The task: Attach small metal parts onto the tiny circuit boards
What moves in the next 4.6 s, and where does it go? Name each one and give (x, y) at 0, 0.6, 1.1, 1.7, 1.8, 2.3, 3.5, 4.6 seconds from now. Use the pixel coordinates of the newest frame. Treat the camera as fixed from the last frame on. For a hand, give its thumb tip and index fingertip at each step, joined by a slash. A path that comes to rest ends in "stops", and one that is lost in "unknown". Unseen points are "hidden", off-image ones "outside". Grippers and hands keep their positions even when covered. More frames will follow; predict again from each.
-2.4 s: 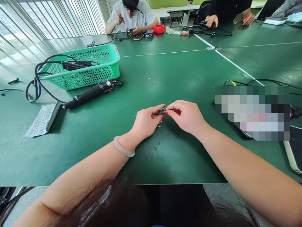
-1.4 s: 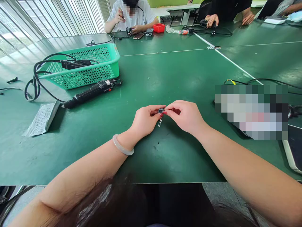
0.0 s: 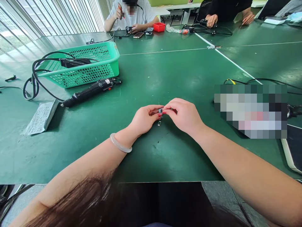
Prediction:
tiny blue-grey circuit board: (160, 111) (161, 111) (163, 115) (163, 111) (158, 107) (152, 104) (161, 110) (162, 110)
left hand: (162, 115)/(165, 108) (164, 116)/(166, 109) (168, 116)/(169, 110) (163, 113)/(166, 106) (159, 109)/(161, 102) (153, 106)/(155, 100) (163, 109)/(166, 107) (162, 109)/(165, 107)
right hand: (165, 109)/(163, 113) (165, 109)/(165, 114) (164, 108)/(166, 111) (168, 98)/(168, 107) (168, 102)/(167, 107) (160, 115)/(157, 118) (167, 105)/(164, 112) (168, 104)/(164, 111)

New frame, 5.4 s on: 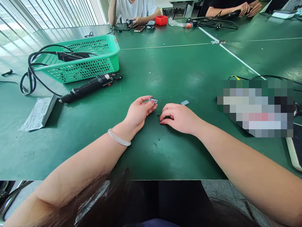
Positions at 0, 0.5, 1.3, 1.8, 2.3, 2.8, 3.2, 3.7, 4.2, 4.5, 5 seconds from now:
tiny blue-grey circuit board: (153, 101) (154, 102) (160, 106) (160, 106) (161, 107) (165, 103) (165, 103) (165, 104) (163, 107) (163, 110) (163, 111)
small rectangular metal bracket: (160, 122) (162, 122) (162, 122) (162, 122) (162, 122) (163, 121) (162, 120) (162, 119) (159, 107) hidden hidden
left hand: (154, 101)/(152, 98) (155, 101)/(152, 100) (163, 107)/(159, 106) (163, 106)/(157, 105) (164, 109)/(158, 106) (163, 123)/(161, 122) (160, 118)/(160, 121) (160, 118)/(160, 119) (156, 106)/(156, 107) (158, 108)/(157, 109) (158, 109)/(158, 110)
right hand: (162, 120)/(160, 123) (160, 113)/(158, 116) (165, 106)/(163, 108) (163, 107)/(161, 103) (163, 111)/(161, 108) (166, 107)/(167, 105) (166, 107)/(167, 106) (166, 108)/(166, 107) (165, 111)/(165, 109) (165, 113)/(163, 111) (165, 114)/(163, 111)

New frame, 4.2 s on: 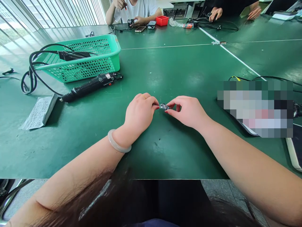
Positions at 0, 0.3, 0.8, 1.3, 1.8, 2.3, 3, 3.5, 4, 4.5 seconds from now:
tiny blue-grey circuit board: (164, 107) (163, 110) (163, 111) (163, 111) (164, 111) (161, 107) (161, 106) (161, 106) (162, 108) (148, 109)
left hand: (156, 106)/(157, 107) (159, 108)/(158, 109) (159, 109)/(159, 110) (159, 109)/(159, 110) (159, 109)/(158, 109) (159, 110)/(159, 108) (158, 108)/(158, 107) (158, 109)/(158, 107) (162, 104)/(164, 98) (153, 112)/(156, 106)
right hand: (166, 111)/(166, 109) (165, 113)/(164, 111) (165, 114)/(163, 111) (165, 114)/(164, 111) (165, 113)/(164, 112) (165, 109)/(162, 108) (165, 108)/(162, 106) (165, 108)/(162, 107) (162, 110)/(160, 109) (160, 114)/(158, 107)

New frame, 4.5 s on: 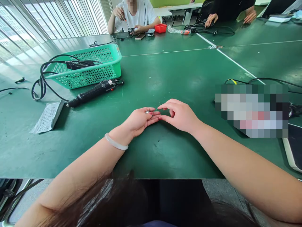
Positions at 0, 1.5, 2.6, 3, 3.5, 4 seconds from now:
tiny blue-grey circuit board: (148, 112) (84, 138) (84, 138) (85, 138) (85, 129) (155, 105)
left hand: (153, 115)/(155, 110) (87, 137)/(88, 136) (86, 137)/(86, 136) (87, 137)/(88, 136) (94, 128)/(91, 126) (158, 104)/(158, 102)

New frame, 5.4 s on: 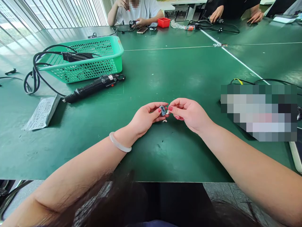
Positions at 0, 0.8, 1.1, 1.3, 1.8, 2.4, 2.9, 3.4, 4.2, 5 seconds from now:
left hand: (162, 109)/(167, 106) (167, 110)/(170, 105) (169, 112)/(171, 103) (170, 114)/(171, 103) (171, 114)/(171, 103) (167, 112)/(169, 104) (167, 113)/(169, 104) (167, 115)/(169, 103) (167, 113)/(169, 101) (169, 112)/(170, 105)

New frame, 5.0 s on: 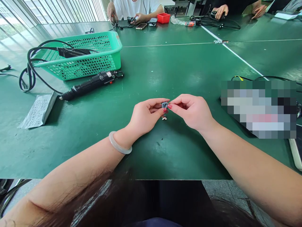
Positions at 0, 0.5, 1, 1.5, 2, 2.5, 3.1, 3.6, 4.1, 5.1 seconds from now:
small copper-colored metal contact: (164, 118) (164, 118) (164, 118) (164, 118) (164, 118) (164, 118) (164, 118) (164, 118) (165, 120) (164, 125)
left hand: (169, 109)/(170, 102) (168, 109)/(168, 104) (164, 108)/(164, 104) (157, 106)/(160, 101) (162, 107)/(160, 103) (165, 106)/(159, 105) (167, 107)/(163, 104) (158, 105)/(158, 102) stops
right hand: (167, 106)/(168, 108) (165, 105)/(167, 108) (167, 107)/(164, 107) (167, 114)/(166, 117) (165, 109)/(165, 110) (167, 106)/(166, 109) (163, 107)/(167, 108) (166, 112)/(166, 112) (165, 117)/(165, 121) (166, 116)/(166, 118)

